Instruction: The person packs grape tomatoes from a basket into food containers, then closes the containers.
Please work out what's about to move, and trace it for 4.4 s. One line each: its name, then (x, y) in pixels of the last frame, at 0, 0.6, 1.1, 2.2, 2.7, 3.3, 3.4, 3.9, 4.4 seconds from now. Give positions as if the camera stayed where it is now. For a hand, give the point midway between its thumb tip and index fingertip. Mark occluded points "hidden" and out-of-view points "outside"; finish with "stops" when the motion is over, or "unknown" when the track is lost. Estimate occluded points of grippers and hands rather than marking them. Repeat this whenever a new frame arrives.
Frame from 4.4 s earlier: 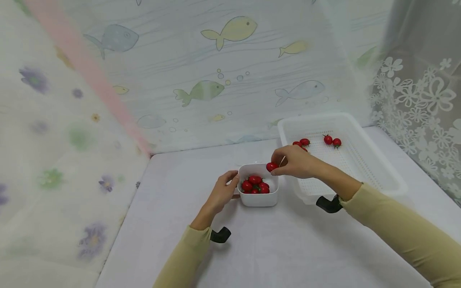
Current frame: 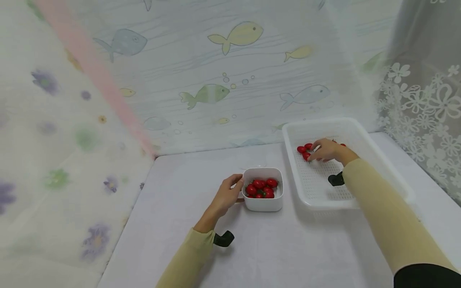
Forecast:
red grape tomato: (306, 156) (306, 156) (306, 155) (315, 151) (314, 153) (309, 158) (307, 160) (296, 167) (274, 180)
right hand: (308, 155) (306, 157) (306, 157) (313, 153) (312, 155) (307, 162) (306, 163) (295, 172) (274, 183)

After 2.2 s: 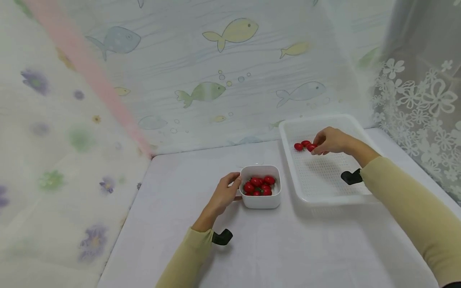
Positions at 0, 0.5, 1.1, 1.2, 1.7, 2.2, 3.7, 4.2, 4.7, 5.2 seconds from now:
red grape tomato: (311, 148) (310, 149) (305, 155) (303, 157) (292, 164) (270, 177) hidden hidden hidden hidden
right hand: (310, 150) (308, 152) (303, 159) (302, 160) (291, 169) (270, 180) (284, 168) (306, 155) (308, 148) (301, 148)

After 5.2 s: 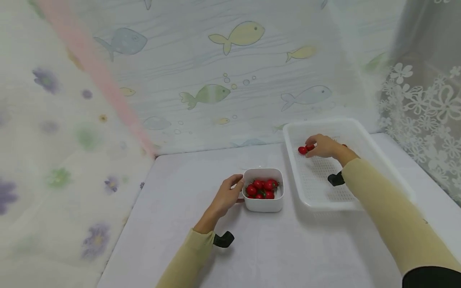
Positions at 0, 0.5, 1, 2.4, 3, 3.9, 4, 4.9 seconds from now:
red grape tomato: (303, 150) (302, 151) (302, 153) (305, 151) (304, 155) (287, 171) (285, 173) (263, 184)
right hand: (304, 150) (301, 152) (302, 155) (305, 154) (303, 158) (287, 175) (285, 177) (262, 188)

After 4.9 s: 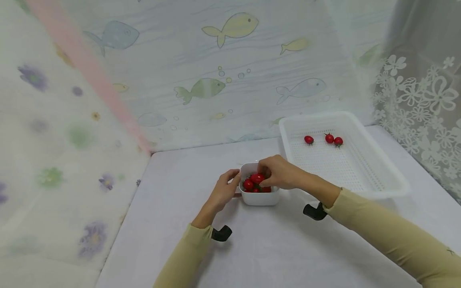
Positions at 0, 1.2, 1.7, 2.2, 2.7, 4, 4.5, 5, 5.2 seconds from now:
right hand: (257, 182) (249, 189) (260, 184) (277, 173) (294, 150) (310, 140) (310, 142) stops

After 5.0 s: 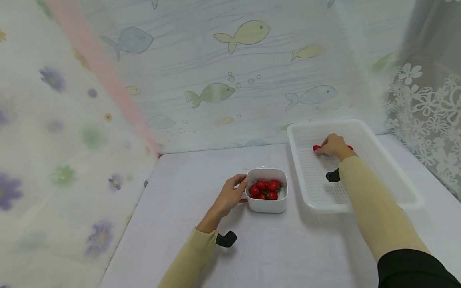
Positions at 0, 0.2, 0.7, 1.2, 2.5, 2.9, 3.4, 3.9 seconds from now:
red grape tomato: (317, 148) (315, 146) (313, 143) (313, 145) (295, 163) (280, 171) (263, 182) (261, 190)
right hand: (318, 151) (315, 149) (314, 146) (313, 148) (294, 167) (279, 174) (262, 185) (258, 192)

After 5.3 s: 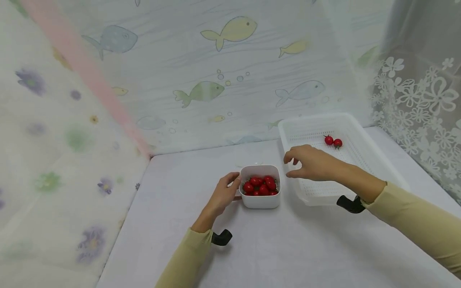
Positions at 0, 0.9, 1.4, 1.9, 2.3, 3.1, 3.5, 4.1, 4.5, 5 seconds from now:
red grape tomato: (338, 143) (338, 143) (338, 143) (332, 146) (328, 147) (330, 147) (329, 145) (322, 144) (318, 146) (316, 149)
right hand: (284, 171) (323, 145) unknown

